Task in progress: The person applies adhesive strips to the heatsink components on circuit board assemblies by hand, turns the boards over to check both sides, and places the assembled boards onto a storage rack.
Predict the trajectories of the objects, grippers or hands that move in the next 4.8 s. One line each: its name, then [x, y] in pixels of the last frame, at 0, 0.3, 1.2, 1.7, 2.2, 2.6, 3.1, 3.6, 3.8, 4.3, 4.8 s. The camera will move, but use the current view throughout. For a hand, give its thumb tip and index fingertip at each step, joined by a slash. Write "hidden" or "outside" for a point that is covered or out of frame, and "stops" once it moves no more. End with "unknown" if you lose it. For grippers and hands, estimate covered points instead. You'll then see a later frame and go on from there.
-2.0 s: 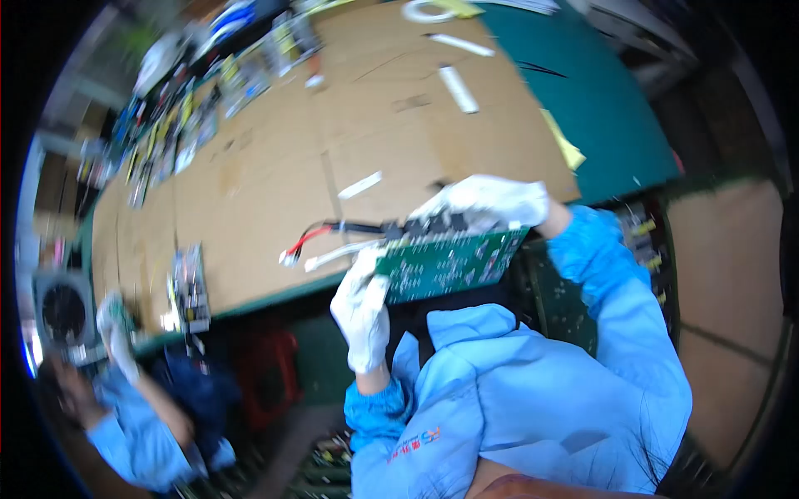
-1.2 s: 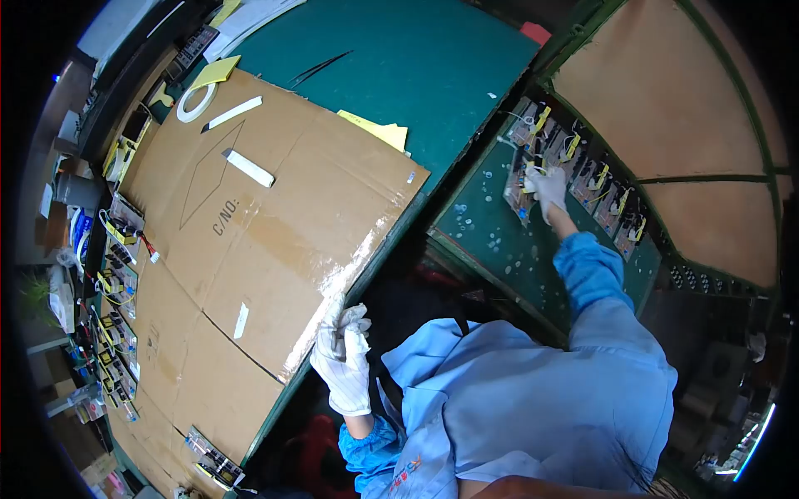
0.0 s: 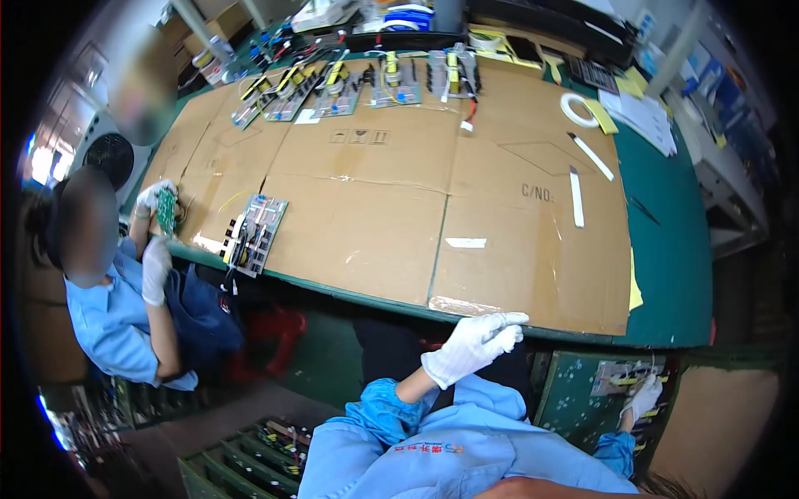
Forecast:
circuit board with yellow transformers and cables: [622, 378] [559, 405] hidden hidden hidden hidden hidden hidden hidden hidden hidden
circuit board with yellow transformers and cables: [453, 74] [453, 74] [419, 139] [382, 284] [389, 283] [381, 289] [379, 290] [383, 283] [381, 285] [374, 288] [395, 283]
utility blade with white-wrapped handle: hidden hidden [341, 260] [485, 247] [478, 242] [472, 238] [460, 230] [441, 274] [436, 281] [422, 298] [459, 287]
left hand: [510, 334]/[522, 315] [406, 288]/[413, 266] [355, 266]/[339, 247] [326, 291]/[322, 276] [359, 334]/[336, 307] [363, 331]/[331, 305] [334, 319]/[309, 291] [332, 318]/[318, 292] [333, 318]/[321, 293] [337, 319]/[322, 295] [340, 322]/[342, 301]
right hand: [655, 371]/[662, 372] [616, 200]/[620, 179] [411, 132]/[428, 143] [487, 272]/[477, 249] [517, 236]/[507, 215] [412, 279]/[387, 258] [423, 236]/[412, 224] [416, 326]/[387, 303] [396, 310]/[361, 284] [420, 289]/[397, 241] [460, 289]/[456, 268]

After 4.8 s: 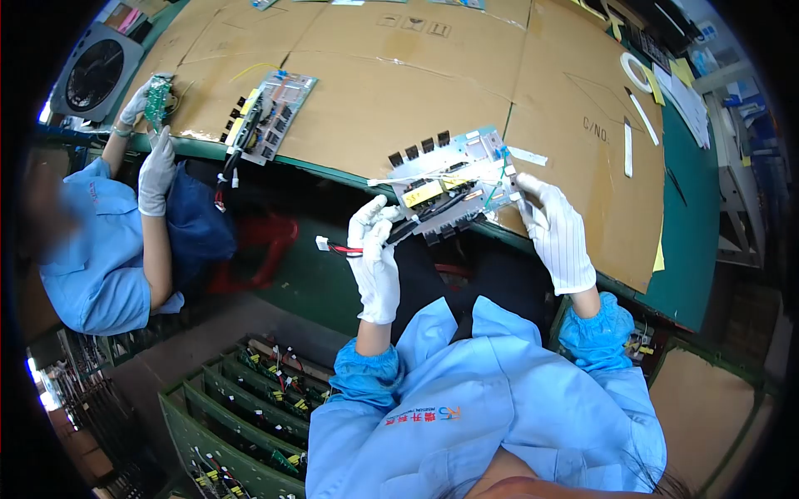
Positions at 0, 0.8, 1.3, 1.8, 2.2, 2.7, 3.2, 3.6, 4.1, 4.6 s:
utility blade with white-wrapped handle: [524, 203] [535, 198] [536, 197] [553, 201] [455, 268] [464, 247] hidden hidden hidden hidden
left hand: [378, 225]/[380, 200] [378, 220]/[393, 202] stops
right hand: [524, 206]/[525, 181] [520, 204]/[523, 173] [519, 204]/[523, 174] [535, 195]/[547, 163] [463, 266]/[451, 229] [467, 262]/[464, 229] [481, 241]/[464, 222] [475, 240]/[465, 226] [468, 231]/[474, 224] [480, 244]/[455, 224]

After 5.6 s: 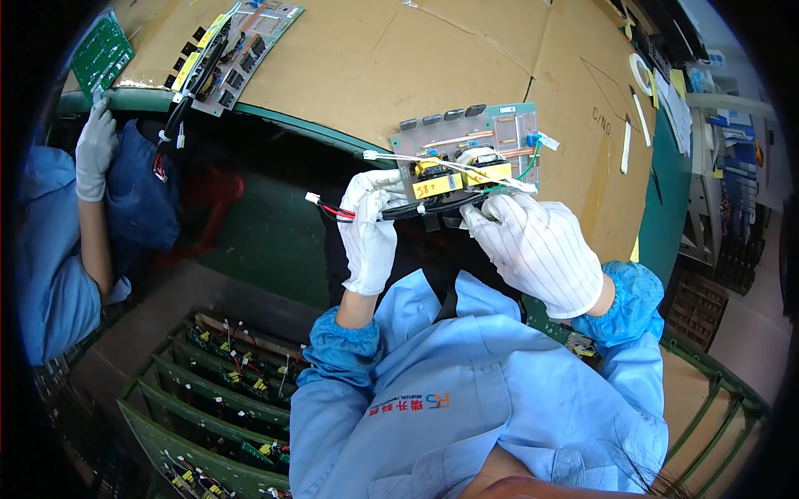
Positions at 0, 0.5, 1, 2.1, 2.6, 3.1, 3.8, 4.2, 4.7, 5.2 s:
circuit board with yellow transformers and cables: [466, 163] [466, 163] [466, 162] [466, 162] [465, 159] [484, 154] [511, 140] [488, 153] [494, 156] [497, 160]
utility blade with white-wrapped handle: hidden hidden hidden [504, 271] [523, 251] [543, 224] [571, 148] [543, 129] [517, 190] [480, 266]
left hand: [380, 193]/[393, 175] [379, 193]/[395, 175] [379, 193]/[395, 175] [380, 192]/[396, 173] [386, 200]/[397, 182] [514, 291]/[507, 247] [410, 226]/[418, 196] [454, 93]/[447, 66] [451, 87]/[456, 81] [449, 90]/[455, 81]
right hand: [492, 235]/[473, 214] [497, 231]/[490, 213] [496, 233]/[478, 212] [484, 280]/[486, 267] [501, 259]/[494, 230] [515, 242]/[508, 229] [554, 172]/[566, 136] [537, 156]/[536, 113] [499, 279]/[497, 233] [478, 264]/[486, 216]

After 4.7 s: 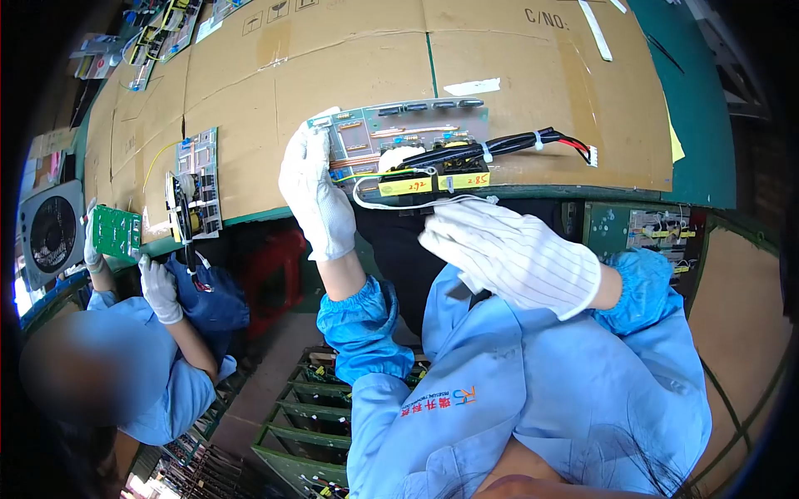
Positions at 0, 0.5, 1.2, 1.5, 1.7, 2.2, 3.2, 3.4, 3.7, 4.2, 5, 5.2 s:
circuit board with yellow transformers and cables: [409, 152] [407, 159] [408, 156] [407, 156] [407, 155] [404, 166] [425, 146] stops
utility blade with white-wrapped handle: [455, 169] [451, 263] [483, 229] [496, 214] [488, 210] [550, 129] [564, 116] [561, 115] stops
left hand: [318, 133]/[330, 115] [315, 141]/[326, 117] [317, 140]/[325, 119] [314, 137]/[327, 116] [313, 139]/[326, 118] [313, 143]/[323, 124] [320, 146]/[341, 117] [319, 146]/[343, 116] [322, 145]/[344, 117] [326, 146]/[343, 116] stops
right hand: [469, 272]/[433, 235] [456, 258]/[426, 218] [516, 229]/[492, 210] [482, 211]/[490, 178] [482, 210]/[487, 178] [545, 115]/[538, 90] [543, 111]/[544, 77] stops

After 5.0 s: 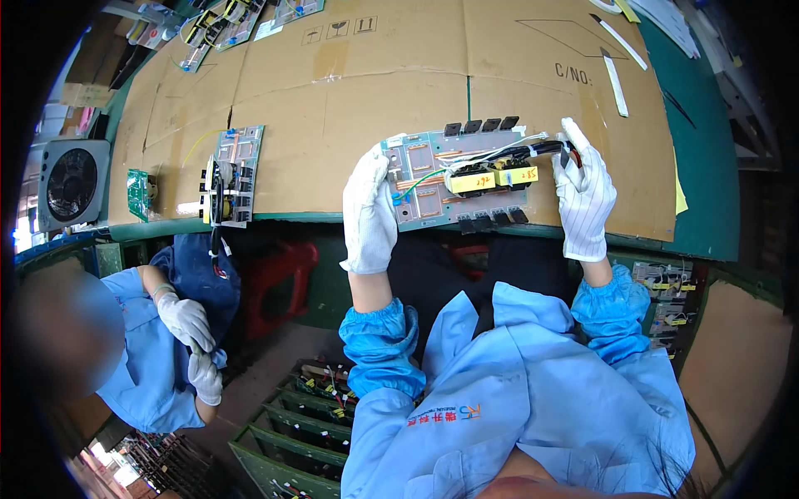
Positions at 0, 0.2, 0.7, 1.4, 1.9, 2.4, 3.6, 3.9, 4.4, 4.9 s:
circuit board with yellow transformers and cables: [457, 177] [456, 179] [456, 178] [460, 181] [466, 189] [465, 190] [469, 187] [468, 186] [488, 194] [490, 195]
left hand: [374, 163]/[385, 141] [375, 163]/[386, 141] [369, 162]/[385, 142] [387, 180]/[388, 156] [352, 202]/[371, 173] [346, 196]/[367, 189] [432, 215]/[423, 202] [428, 216]/[427, 194] [388, 217]/[395, 193] [428, 245]/[413, 214]
right hand: [562, 161]/[569, 125] [562, 160]/[569, 126] [564, 165]/[572, 133] [562, 164]/[563, 139] [576, 155]/[582, 136] [575, 154]/[578, 132] [570, 159]/[578, 136] [571, 160]/[579, 139] [604, 172]/[606, 150] [601, 172]/[599, 151]

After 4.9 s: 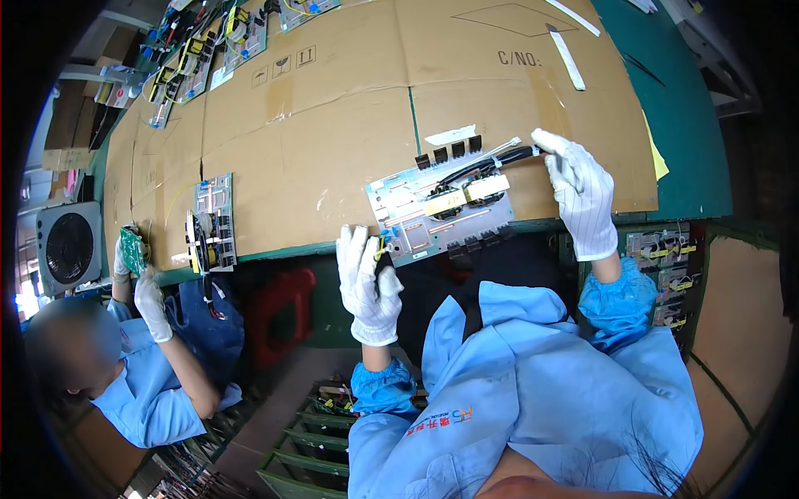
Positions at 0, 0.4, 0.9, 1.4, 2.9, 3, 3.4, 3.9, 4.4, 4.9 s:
circuit board with yellow transformers and cables: [441, 206] [441, 205] [440, 209] [440, 207] [423, 149] stops
utility blade with white-wrapped handle: hidden [480, 112] [424, 141] [588, 108] [525, 105] [527, 105] [528, 104] [528, 103] [528, 103] [521, 97]
left hand: [393, 263]/[372, 237] [426, 259]/[377, 229] unknown
right hand: [557, 157]/[550, 135] [479, 135]/[475, 122] [425, 158]/[447, 138] [550, 104]/[542, 105] [507, 122]/[488, 117] [508, 121]/[491, 117] [508, 119]/[492, 115] [512, 120]/[495, 121] [512, 120]/[493, 117] [507, 121]/[503, 100]

